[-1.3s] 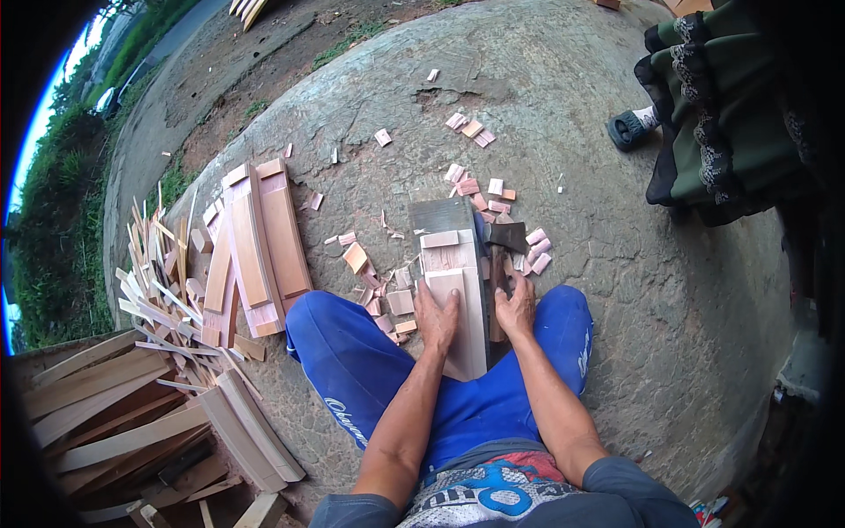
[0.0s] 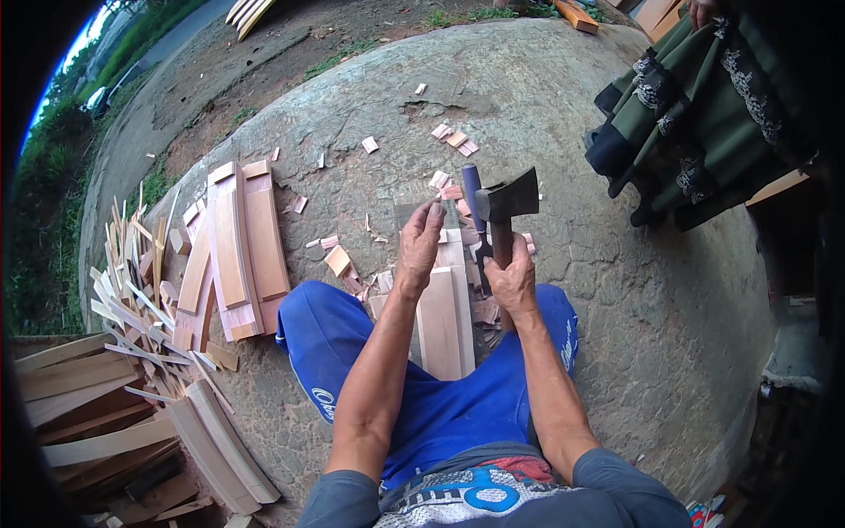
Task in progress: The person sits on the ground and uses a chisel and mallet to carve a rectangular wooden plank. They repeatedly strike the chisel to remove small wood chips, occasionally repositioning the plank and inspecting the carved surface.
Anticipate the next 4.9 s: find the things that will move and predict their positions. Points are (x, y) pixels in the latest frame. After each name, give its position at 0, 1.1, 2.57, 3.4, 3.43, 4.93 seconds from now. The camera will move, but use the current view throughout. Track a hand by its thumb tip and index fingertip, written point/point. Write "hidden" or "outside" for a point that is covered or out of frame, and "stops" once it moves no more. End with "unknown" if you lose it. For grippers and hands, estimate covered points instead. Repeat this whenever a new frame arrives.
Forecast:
pale carved wooden plank: (444, 306) (444, 306) (444, 306) (444, 306) (444, 306) (419, 257)
blue-handled chisel: (478, 222) (419, 201) (433, 202) (419, 190) (418, 193) (469, 234)
wooden-handled hatchet: (503, 240) (511, 254) (449, 110) (465, 198) (460, 201) (487, 260)
left hand: (433, 208)/(441, 206) (431, 153)/(426, 164) (446, 165)/(438, 174) (409, 140)/(409, 158) (409, 143)/(411, 161) (419, 257)/(400, 252)
right hand: (486, 260)/(498, 237) (494, 267)/(500, 251) (464, 130)/(459, 121) (442, 205)/(443, 188) (437, 211)/(436, 192) (458, 285)/(468, 267)

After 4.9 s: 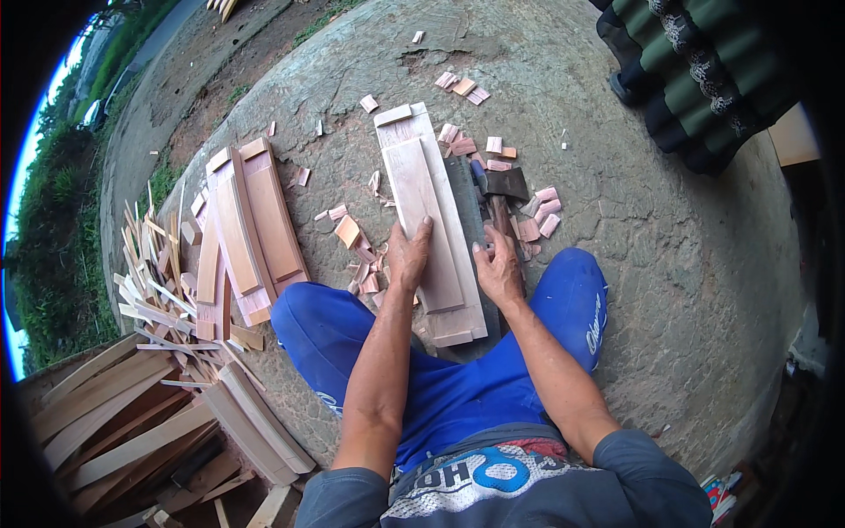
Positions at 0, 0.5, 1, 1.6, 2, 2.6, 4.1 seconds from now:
pale carved wooden plank: (430, 222) (435, 219) (365, 235) (222, 237) stops
left hand: (430, 221)/(412, 216) (437, 217)/(419, 223) (469, 263)/(405, 175) (375, 336)/(316, 281) unknown
right hand: (476, 249)/(486, 228) (473, 257)/(472, 246) (421, 262)/(424, 222) (357, 340)/(351, 307) (409, 331)/(408, 303) (419, 317)/(416, 297) (434, 282)/(435, 254)

